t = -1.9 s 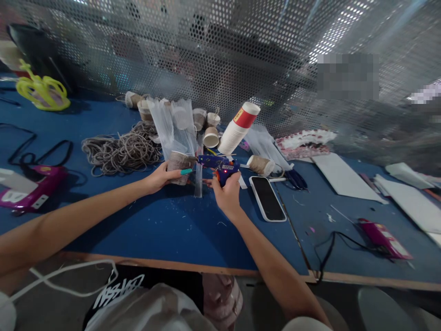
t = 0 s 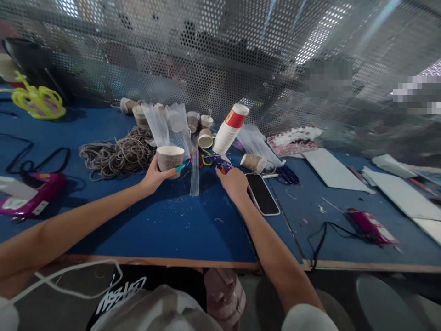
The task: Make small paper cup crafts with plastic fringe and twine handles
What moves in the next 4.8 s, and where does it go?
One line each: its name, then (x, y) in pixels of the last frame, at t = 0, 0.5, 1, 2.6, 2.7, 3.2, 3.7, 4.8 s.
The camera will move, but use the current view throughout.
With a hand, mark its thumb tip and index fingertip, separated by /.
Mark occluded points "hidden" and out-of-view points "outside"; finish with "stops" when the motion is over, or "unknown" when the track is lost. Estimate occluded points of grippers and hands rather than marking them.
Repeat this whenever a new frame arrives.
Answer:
twine-wrapped paper cup: (170, 161) (174, 163) (170, 158) (173, 164) (175, 166) (191, 178) (205, 181) (198, 171)
blue hot glue gun: (220, 163) (222, 167) (222, 167) (221, 164) (221, 164) (223, 168) hidden (231, 163)
translucent plastic strip: (195, 169) (195, 169) (224, 136) (221, 222) stops
left hand: (178, 169)/(169, 154) (178, 166)/(176, 158) (174, 161)/(172, 154) (178, 172)/(170, 149) (179, 174)/(174, 152) (194, 183)/(191, 164) (210, 184)/(201, 169) (205, 171)/(194, 163)
right hand: (219, 167)/(228, 174) (202, 180)/(189, 177) (234, 141)/(232, 136) (216, 168)/(228, 161) (213, 170)/(224, 162) (217, 170)/(234, 173) unknown

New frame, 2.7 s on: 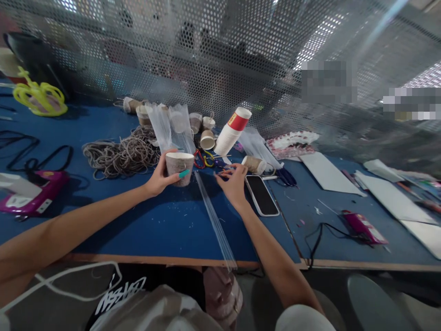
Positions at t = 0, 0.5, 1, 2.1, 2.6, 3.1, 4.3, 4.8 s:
twine-wrapped paper cup: (179, 167) (195, 179) (208, 182) (201, 172) stops
blue hot glue gun: (223, 165) (225, 169) hidden (233, 165) stops
left hand: (183, 175)/(178, 153) (199, 184)/(195, 165) (213, 185)/(204, 170) (208, 173)/(197, 165) (208, 173)/(198, 165) (208, 173)/(198, 165) (211, 175)/(200, 165) (211, 178)/(201, 162)
right hand: (215, 172)/(226, 164) (218, 172)/(234, 175) unknown

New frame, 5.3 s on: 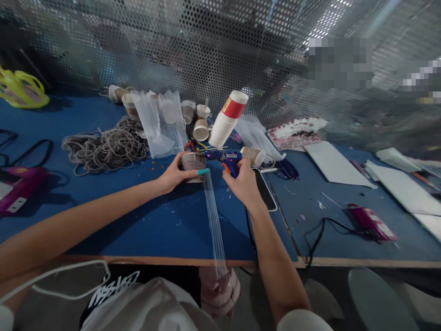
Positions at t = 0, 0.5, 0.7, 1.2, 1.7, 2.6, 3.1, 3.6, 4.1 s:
twine-wrapped paper cup: (194, 166) (194, 166) (194, 166) (195, 167) (193, 167) (181, 161) (163, 155) (165, 159) (167, 157)
blue hot glue gun: (225, 157) (224, 161) (227, 156) (226, 158) (225, 163) (234, 166) (228, 165) stops
translucent plastic strip: (214, 218) (214, 218) (214, 218) (214, 218) (214, 218) (214, 218) (201, 218) (222, 184) (207, 170)
left hand: (202, 172)/(193, 156) (202, 173)/(193, 155) (202, 173)/(193, 154) (202, 174)/(194, 154) (201, 172)/(193, 154) (187, 167)/(180, 151) (167, 160)/(159, 142) (169, 164)/(163, 147) (168, 164)/(164, 143)
right hand: (224, 171)/(237, 166) (224, 173)/(236, 168) (224, 170)/(238, 167) (223, 172)/(237, 167) (226, 175)/(239, 171) (227, 162)/(241, 164) (205, 176)/(206, 173) (198, 144)/(198, 149) (186, 133)/(194, 141)

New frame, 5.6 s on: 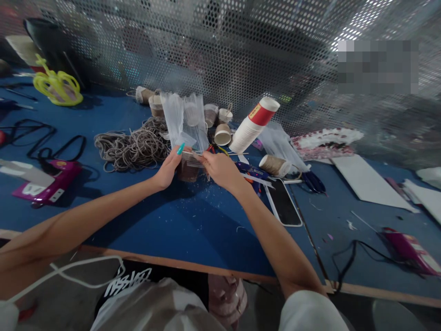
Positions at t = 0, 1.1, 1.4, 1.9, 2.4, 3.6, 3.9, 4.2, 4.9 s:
twine-wrapped paper cup: (189, 167) (191, 168) (190, 168) (190, 169) (191, 171) (185, 172) (185, 170) (188, 168) (187, 185)
translucent plastic strip: (238, 172) (241, 171) (241, 172) (242, 166) (240, 168) (205, 162) (200, 160) (201, 156) (206, 189)
left hand: (180, 150)/(190, 155) (188, 152)/(190, 155) (190, 153)/(189, 154) (185, 152)/(189, 154) (194, 155)/(186, 158) (184, 152)/(187, 150) (169, 139)/(187, 153) (169, 133)/(188, 151) (186, 154)/(179, 154)
right hand: (196, 156)/(201, 164) (197, 156)/(203, 160) (199, 154)/(204, 160) (201, 155)/(207, 158) (199, 155)/(204, 158) (199, 155)/(204, 163) (197, 155)/(200, 164) (202, 151)/(206, 160) (208, 147)/(209, 155)

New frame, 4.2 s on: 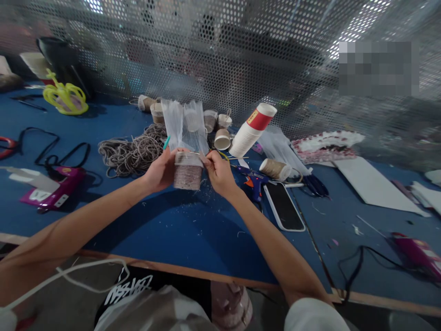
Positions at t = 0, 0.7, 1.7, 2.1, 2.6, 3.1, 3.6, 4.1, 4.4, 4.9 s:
twine-wrapped paper cup: (188, 173) (187, 189) (204, 172) (198, 178) (188, 171) (189, 173) stops
translucent plastic strip: (201, 161) (206, 194) (229, 181) (219, 178) (210, 164) (210, 166) (206, 166) (204, 164) (203, 163) (201, 161)
left hand: (169, 139)/(187, 157) (186, 159)/(179, 159) (185, 166)/(182, 136) (192, 201)/(195, 147) (189, 190)/(192, 149) (188, 187)/(196, 162) (189, 193)/(192, 146) (190, 190)/(194, 155) (190, 192)/(191, 150) (189, 193)/(196, 167)
right hand: (201, 157)/(205, 165) (207, 152)/(209, 159) (210, 177)/(207, 152) (201, 173)/(200, 156) (213, 168)/(226, 174) (212, 166)/(217, 175) (207, 162)/(209, 171) (207, 158)/(211, 168) (207, 157)/(211, 167) (208, 160)/(214, 167)

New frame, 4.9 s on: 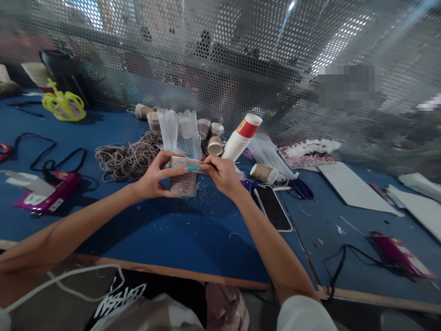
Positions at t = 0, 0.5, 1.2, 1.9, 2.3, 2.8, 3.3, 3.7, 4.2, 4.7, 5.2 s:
twine-wrapped paper cup: (184, 178) (185, 181) (185, 179) (192, 174) (191, 175) (191, 178) (191, 182) (193, 187) (193, 183) (187, 178) (186, 180)
translucent plastic strip: (194, 165) (194, 168) (194, 165) (195, 166) (193, 167) (194, 171) (194, 171) (193, 179) (193, 179) (190, 169) (190, 169)
left hand: (182, 195)/(189, 170) (181, 204)/(170, 153) (180, 208)/(181, 158) (191, 187)/(194, 158) (189, 186)/(193, 161) (186, 188)/(189, 164) (183, 200)/(185, 164) (182, 190)/(185, 176) (184, 193)/(188, 177) (189, 192)/(187, 157) (186, 201)/(178, 152)
right hand: (200, 164)/(206, 171) (196, 165)/(200, 167) (195, 167)/(197, 160) (186, 170)/(193, 174) (186, 170)/(194, 175) (192, 170)/(197, 172) (196, 169)/(201, 169) (194, 175)/(201, 173) (193, 176)/(200, 175) (189, 166)/(193, 152) (194, 166)/(201, 153)

